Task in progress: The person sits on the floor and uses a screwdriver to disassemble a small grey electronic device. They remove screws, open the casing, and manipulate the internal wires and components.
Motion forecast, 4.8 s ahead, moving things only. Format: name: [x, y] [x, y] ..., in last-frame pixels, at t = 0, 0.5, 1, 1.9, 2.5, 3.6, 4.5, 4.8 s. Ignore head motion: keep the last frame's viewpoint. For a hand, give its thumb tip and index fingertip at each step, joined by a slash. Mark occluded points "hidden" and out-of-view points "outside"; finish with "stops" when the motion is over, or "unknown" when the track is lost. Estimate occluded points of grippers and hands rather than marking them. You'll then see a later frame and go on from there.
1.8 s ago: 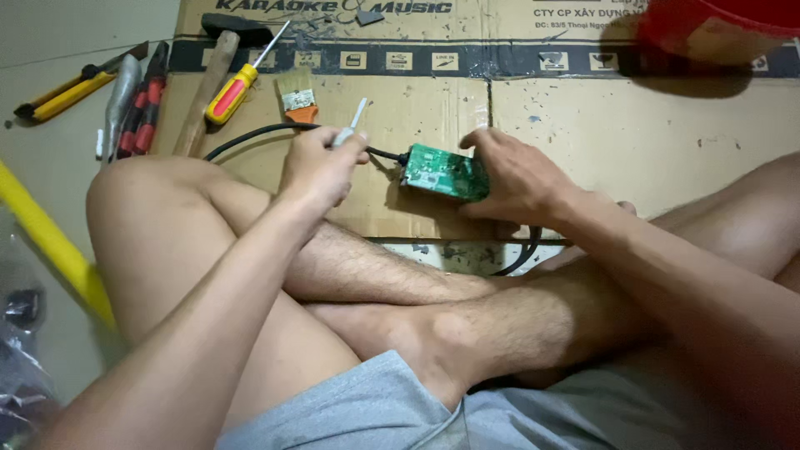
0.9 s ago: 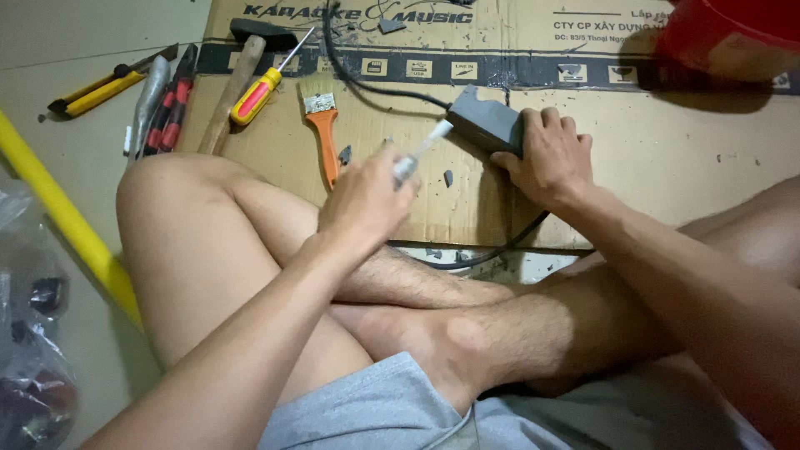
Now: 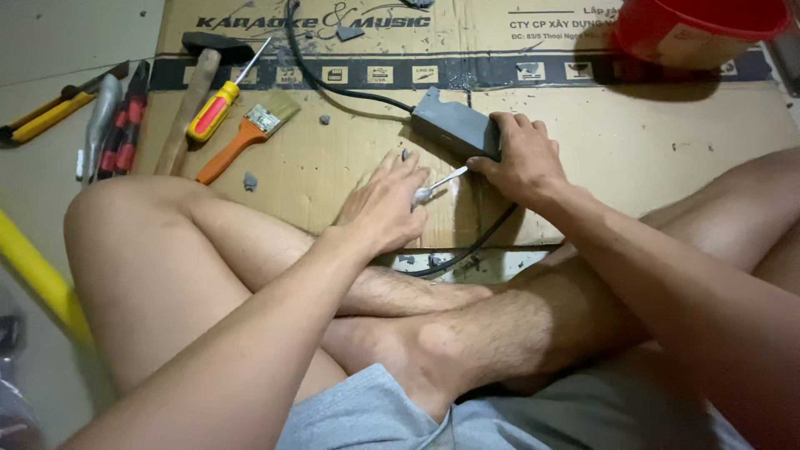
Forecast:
grey electronic device with black cables: [465, 127] [438, 162] [422, 171] [424, 174] [423, 173] [426, 171] [422, 174] [428, 173]
small screwdriver with grey-crusted handle: [422, 195] [370, 157] [371, 172] [402, 188] hidden [400, 171] [368, 152] [382, 130]
left hand: [420, 208]/[427, 171] [383, 182]/[369, 169] [363, 187]/[361, 190] [418, 213]/[403, 209] [409, 200]/[405, 207] [409, 193]/[392, 197] [387, 174]/[365, 172] [413, 165]/[384, 138]
right hand: [471, 163]/[495, 117] [456, 192]/[464, 139] [413, 198]/[442, 157] [422, 197]/[445, 163] [424, 204]/[447, 167] [427, 197]/[452, 170] [411, 194]/[453, 170] [413, 195]/[453, 171]

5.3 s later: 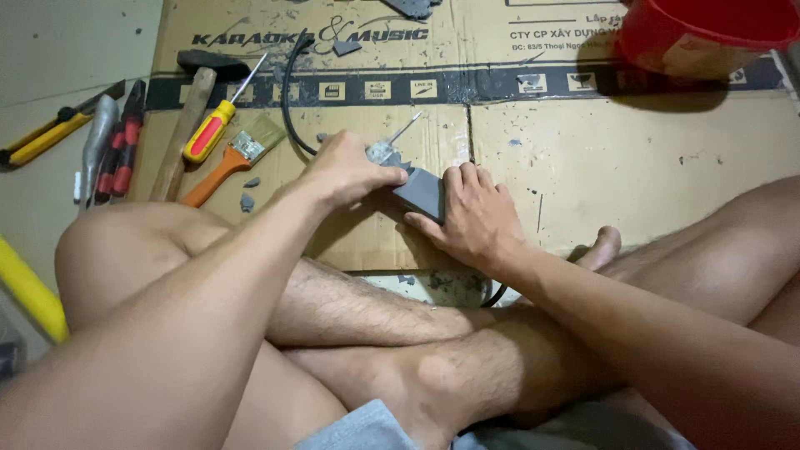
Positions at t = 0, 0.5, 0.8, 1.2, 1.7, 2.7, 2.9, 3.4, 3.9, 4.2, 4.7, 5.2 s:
small screwdriver with grey-crusted handle: [380, 150] [382, 151] [376, 150] [381, 150] [378, 145] [386, 152] [399, 150] [380, 142] [356, 141] [343, 144] [334, 161] [352, 140]
left hand: [411, 182]/[378, 181] [398, 167]/[383, 181] [400, 173]/[384, 183] [430, 185]/[386, 168] [408, 178]/[379, 177] [409, 177]/[383, 182] [411, 180]/[388, 170] [394, 170]/[381, 176] [383, 168]/[373, 175] [367, 158]/[363, 165] [357, 161]/[354, 165] [382, 166]/[369, 168]

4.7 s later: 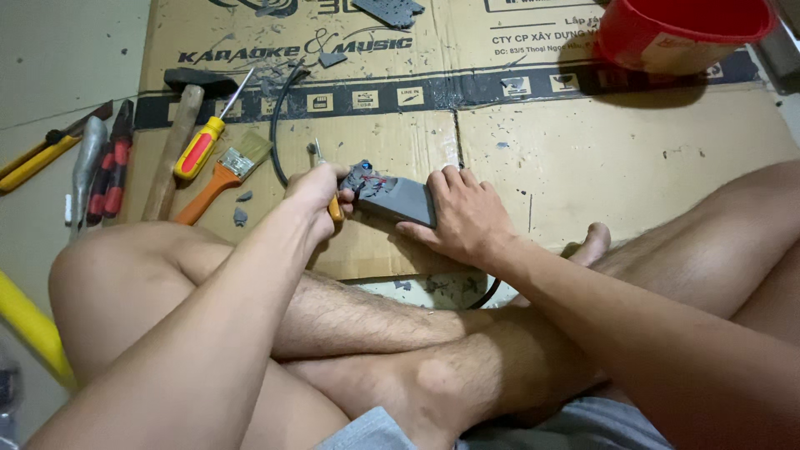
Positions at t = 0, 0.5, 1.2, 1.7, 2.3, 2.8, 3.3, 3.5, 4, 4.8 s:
grey electronic device with black cables: [404, 201] [405, 201] [403, 204] [398, 207] [398, 208] [397, 207] [398, 210] [398, 209] [395, 213] [414, 222]
small screwdriver with grey-crusted handle: [324, 172] [340, 151] [320, 173] [314, 178] [324, 186] [333, 194] [333, 202] [332, 205] [332, 214] [321, 209]
small blue component with red wires: [365, 166] [362, 170] [357, 177] [352, 182] [352, 182] [352, 182] [352, 182] [352, 182] [352, 182] [359, 174]
left hand: [347, 171]/[344, 175] [372, 175]/[359, 177] [348, 171]/[345, 183] [343, 189]/[332, 199] [327, 211]/[334, 217] [315, 198]/[327, 203] [323, 187]/[327, 195] [340, 181]/[339, 189] [333, 219]/[340, 213] [315, 220]/[329, 224]
right hand: [398, 227]/[435, 195] [402, 230]/[437, 195] [400, 232]/[432, 196] [396, 238]/[430, 201] [396, 238]/[423, 197] [395, 239]/[423, 197] [394, 238]/[420, 196] [397, 241]/[420, 198] [376, 205]/[411, 190] [358, 186]/[364, 170]

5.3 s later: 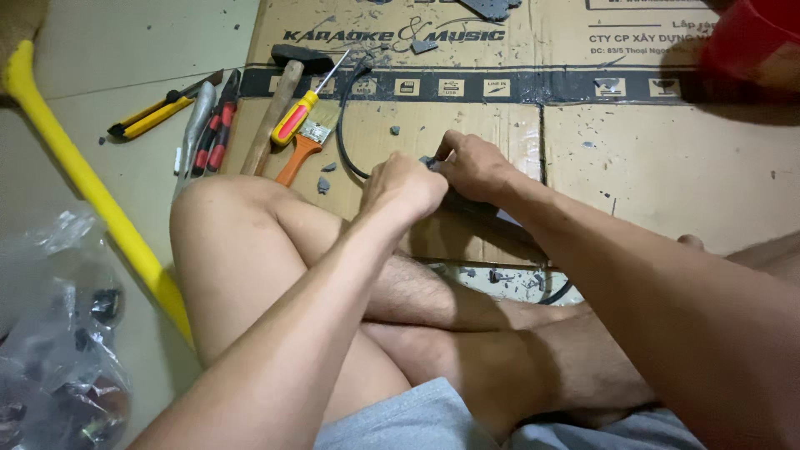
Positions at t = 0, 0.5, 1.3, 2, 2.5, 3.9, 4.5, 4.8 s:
broken grey chunk of potting material: [428, 162] [423, 158] [429, 154] [424, 156] hidden [420, 160] [424, 179] [421, 177]
left hand: [428, 180]/[415, 180] [443, 194]/[445, 197] [424, 176]/[422, 187] [412, 176]/[424, 185] [432, 162]/[445, 179] [413, 191]/[421, 182] [387, 166]/[386, 153] [396, 166]/[398, 155]
right hand: [433, 167]/[437, 158] [434, 154]/[439, 155] [447, 150]/[449, 154] [437, 155]/[444, 155] [432, 157]/[439, 160] [434, 162]/[441, 165] [449, 153]/[447, 160] [441, 177]/[434, 167]

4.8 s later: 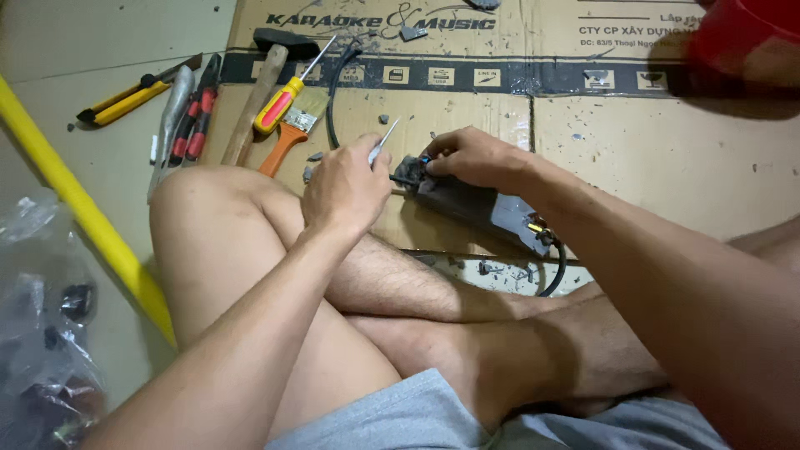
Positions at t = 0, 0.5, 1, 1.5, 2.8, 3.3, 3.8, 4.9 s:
small screwdriver with grey-crusted handle: [376, 151] [383, 153] [390, 160] [391, 163] [391, 165] [394, 163] [393, 165] [413, 161]
broken grey chunk of potting material: [410, 167] [421, 161] [416, 162] [429, 152] [471, 141] hidden hidden hidden
left hand: [384, 155]/[386, 143] [387, 162]/[390, 146] [394, 166]/[393, 167] [399, 170]/[393, 175] [399, 172]/[389, 184] [400, 167]/[393, 175] [400, 169]/[392, 178] [416, 163]/[413, 166]
right hand: [431, 167]/[423, 157] [434, 156]/[431, 153] [424, 182]/[417, 162] [426, 195]/[411, 171] [468, 124]/[472, 140] [434, 156]/[435, 153] [426, 156]/[438, 165] [429, 164]/[448, 166]

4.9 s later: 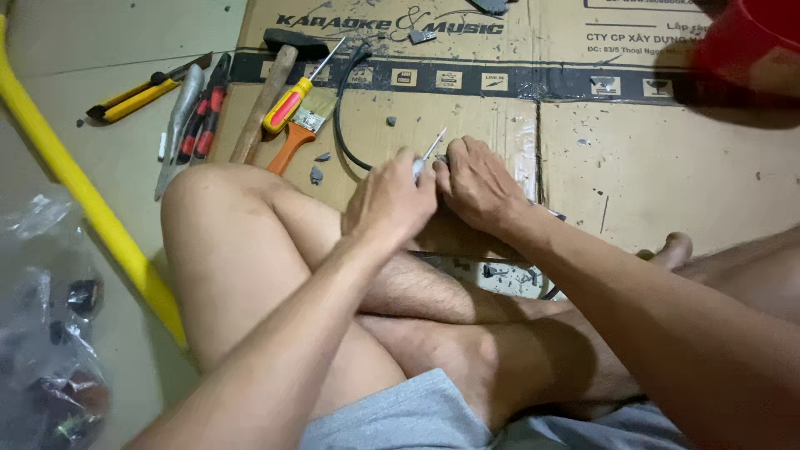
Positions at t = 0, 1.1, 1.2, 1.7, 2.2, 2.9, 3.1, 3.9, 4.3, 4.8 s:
grey electronic device with black cables: [478, 222] [491, 208] [491, 207] [491, 214] stops
small screwdriver with grey-crusted handle: [420, 164] [438, 138] [442, 138] [438, 144] [443, 150] [450, 147] [457, 149] [466, 144] [455, 144] [328, 121]
small blue component with red wires: hidden [464, 146] [465, 145] [454, 151] [464, 155] [479, 161] [477, 160] [480, 165] [482, 167] hidden
left hand: [423, 166]/[420, 169] [450, 155]/[447, 136] [452, 154]/[453, 137] [448, 167]/[448, 149] [455, 167]/[453, 150] [462, 169]/[462, 147] [476, 176]/[468, 151] [484, 156]/[476, 147] [467, 158]/[465, 144] [331, 155]/[322, 139]
right hand: [435, 167]/[453, 169] [459, 161]/[452, 180] [462, 153]/[452, 171] [495, 147]/[485, 156] [466, 153]/[471, 169] [485, 152]/[484, 165] [480, 153]/[480, 172] [481, 152]/[478, 169] [483, 153]/[476, 169] [440, 129]/[438, 128]

